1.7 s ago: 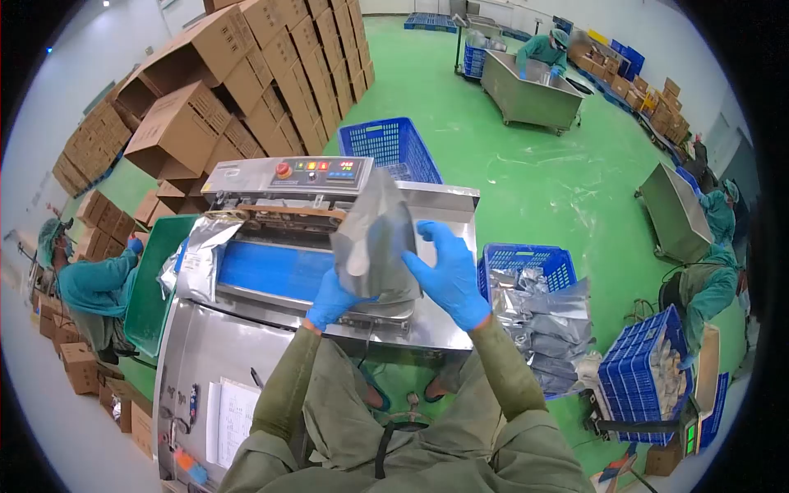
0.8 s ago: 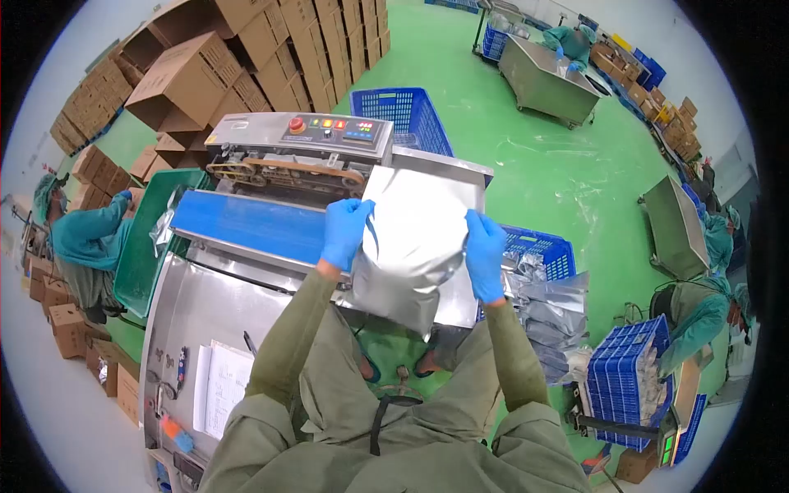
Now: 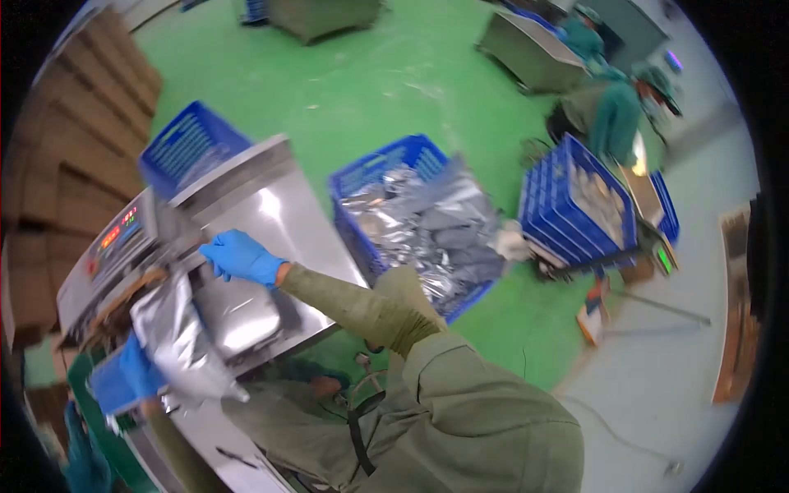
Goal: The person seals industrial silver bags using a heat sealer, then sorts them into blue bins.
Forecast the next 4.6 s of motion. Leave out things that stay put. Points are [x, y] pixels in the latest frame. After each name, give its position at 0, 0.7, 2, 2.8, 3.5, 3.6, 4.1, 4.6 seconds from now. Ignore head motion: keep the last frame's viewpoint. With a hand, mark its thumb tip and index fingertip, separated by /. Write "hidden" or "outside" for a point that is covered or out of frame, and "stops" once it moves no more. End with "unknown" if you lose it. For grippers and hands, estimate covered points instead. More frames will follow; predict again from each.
silver foil bag: [180, 339] [88, 413] [88, 413] [88, 413] hidden hidden hidden hidden
silver foil bag: [454, 194] [437, 144] [212, 347] [201, 325] [121, 369] stops
silver foil bag: hidden hidden hidden hidden [456, 208] [466, 195] [225, 255] [183, 327]
left hand: [135, 344]/[140, 339] [216, 416]/[204, 409] [169, 356]/[154, 342] [157, 312]/[157, 311] [165, 427]/[159, 424] [173, 429]/[161, 425] [268, 315]/[224, 280] [179, 367]/[160, 345]
right hand: [213, 253]/[221, 255] [418, 149]/[427, 156] [250, 287]/[231, 274] [199, 268]/[202, 267] [455, 213]/[461, 209] [450, 195]/[456, 194] [231, 430]/[214, 413] [216, 297]/[220, 288]

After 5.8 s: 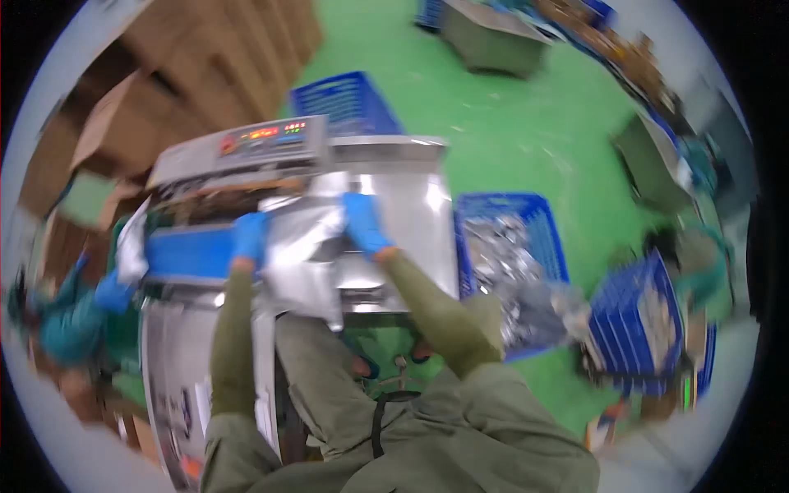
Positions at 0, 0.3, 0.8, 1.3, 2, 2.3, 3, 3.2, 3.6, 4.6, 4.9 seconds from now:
silver foil bag: [304, 253] [258, 253] [192, 254] [192, 254] [192, 254] [192, 254] hidden hidden hidden hidden hidden
silver foil bag: hidden [567, 295] [573, 276] [365, 241] [335, 285] [339, 272] [282, 247] [262, 252] [83, 314] stops
silver foil bag: hidden hidden hidden hidden hidden [550, 317] [550, 317] [550, 317] [562, 294] [349, 231] [353, 242]
left hand: [266, 217]/[265, 224] [210, 243]/[215, 241] [232, 280]/[217, 266] [368, 272]/[344, 223] [297, 242]/[296, 228] [304, 216]/[305, 226] [229, 216]/[233, 217] [200, 245]/[196, 242] [309, 296]/[300, 280] [306, 228]/[305, 208] [295, 226]/[296, 215]
right hand: [342, 205]/[343, 207] [464, 234]/[466, 233] [566, 262]/[569, 267] [398, 265]/[406, 226] [427, 225]/[426, 211] [410, 203]/[407, 220] [368, 219]/[377, 227] [493, 255]/[499, 257] [573, 288]/[574, 292] [406, 230]/[410, 222] [424, 226]/[421, 223]

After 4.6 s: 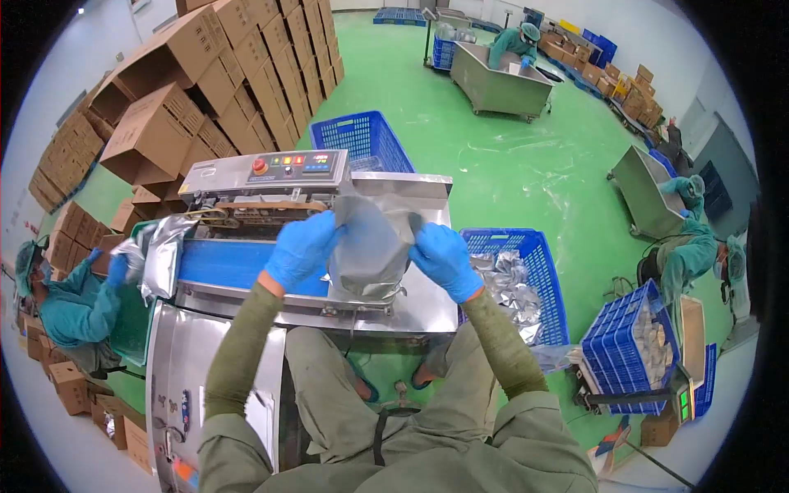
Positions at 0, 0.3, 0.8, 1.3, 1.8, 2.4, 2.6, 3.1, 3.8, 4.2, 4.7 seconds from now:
silver foil bag: [370, 244] [375, 251] [347, 273] [297, 265] [206, 253] [206, 253] [206, 253] [206, 253] hidden hidden hidden
silver foil bag: [551, 357] [551, 357] [551, 357] [551, 357] [555, 348] [455, 219] [362, 226] [381, 262] [348, 274] [304, 273] [166, 269]
left hand: [334, 240]/[334, 223] [325, 237]/[326, 227] [315, 233]/[314, 244] [248, 241]/[248, 242] [240, 306]/[238, 302] [403, 273]/[390, 240] [370, 277]/[356, 248] [324, 250]/[328, 239] [313, 235]/[312, 241] [269, 229]/[272, 233] [243, 342]/[239, 346]
right hand: [416, 246]/[420, 240] [431, 243]/[429, 241] [390, 224]/[388, 236] [408, 239]/[407, 241] [555, 345]/[556, 353] [415, 254]/[420, 250] [413, 243]/[423, 232] [436, 254]/[437, 245] [387, 233]/[387, 237] [358, 216]/[356, 229] [469, 267]/[470, 275]

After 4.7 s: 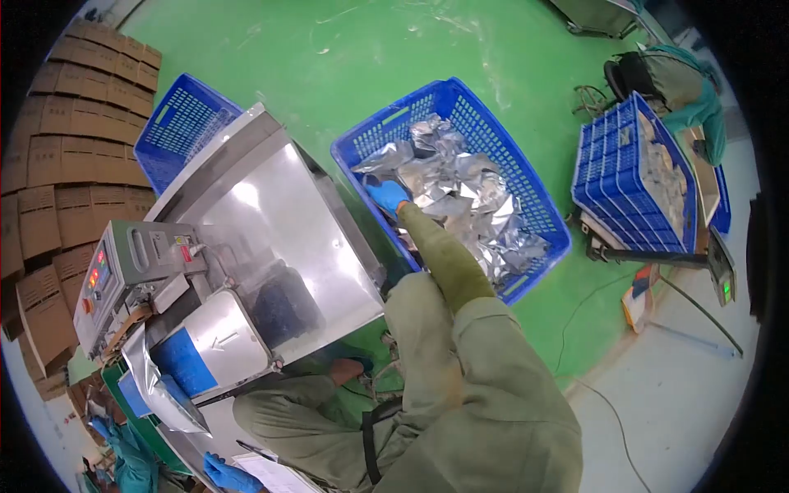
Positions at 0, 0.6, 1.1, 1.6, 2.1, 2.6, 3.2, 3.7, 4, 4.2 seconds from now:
silver foil bag: [380, 185] [295, 206] [239, 252] [268, 281] [264, 276] [197, 328] [144, 372] stops
silver foil bag: hidden hidden hidden hidden hidden hidden [417, 214] [245, 205] [209, 266] [222, 277]
left hand: [207, 457]/[211, 454] [269, 355]/[196, 320] [198, 415]/[166, 382] [150, 424]/[134, 418] [163, 332]/[175, 342] [141, 368]/[147, 362] [214, 468]/[214, 463] [274, 405]/[197, 346] [196, 404]/[168, 374] [189, 411]/[166, 385]
right hand: [374, 182]/[383, 187] [156, 428]/[173, 389] [177, 395]/[161, 374] [208, 398]/[178, 395] [192, 309]/[209, 313] [189, 324]/[203, 311] [403, 227]/[408, 222] outside/[204, 487] outside [171, 402]/[149, 379]

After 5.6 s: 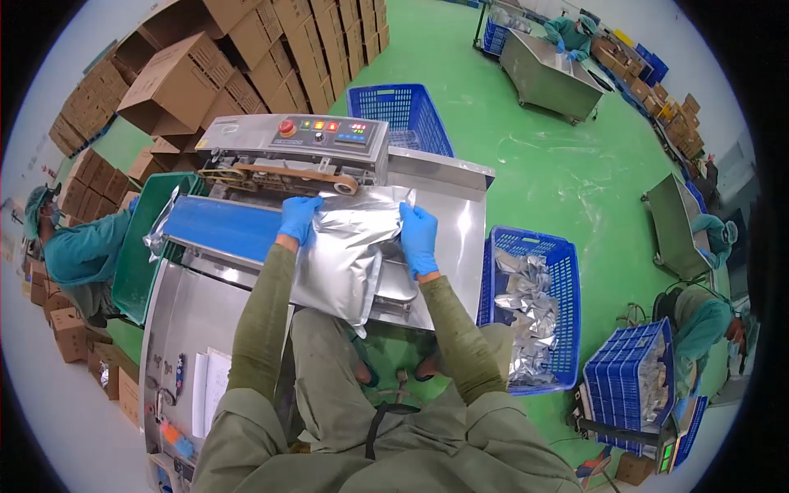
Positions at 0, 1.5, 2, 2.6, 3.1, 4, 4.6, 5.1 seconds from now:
silver foil bag: [349, 255] [170, 209] [170, 209] [170, 209] [170, 209] hidden hidden hidden
silver foil bag: hidden [572, 325] [392, 232] [383, 258] [393, 257] [253, 255] [205, 226] [205, 226]
silver foil bag with label: hidden hidden hidden hidden hidden hidden [543, 253] [453, 183]
left hand: [320, 199]/[319, 206] [439, 344]/[438, 317] [381, 273]/[372, 234] [320, 248]/[317, 239] [356, 218]/[354, 225] [232, 259]/[233, 260] [302, 316]/[295, 311] [424, 265]/[411, 221]
right hand: [404, 204]/[400, 218] [552, 335]/[561, 334] [439, 280]/[449, 262] [448, 255]/[454, 252] [455, 224]/[448, 237] [503, 223]/[500, 226] [535, 236]/[539, 243] [468, 201]/[474, 191]

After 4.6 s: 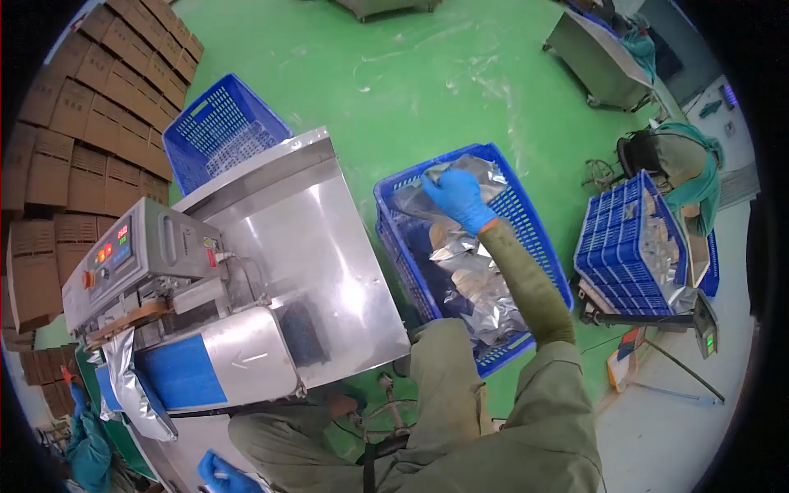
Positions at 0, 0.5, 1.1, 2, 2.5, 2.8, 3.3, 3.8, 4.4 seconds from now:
silver foil bag with label: [454, 187] [242, 220] [231, 313] [252, 325] [176, 372] [129, 383] stops
silver foil bag: hidden hidden hidden hidden hidden [432, 238] [402, 313] [175, 378] [205, 440]
left hand: [218, 457]/[212, 453] [254, 387]/[207, 338] [154, 429]/[144, 419] [173, 325]/[178, 331] [139, 412]/[146, 406] [191, 468]/[198, 465] [331, 381]/[266, 350] [217, 422]/[186, 380] [160, 434]/[153, 426]

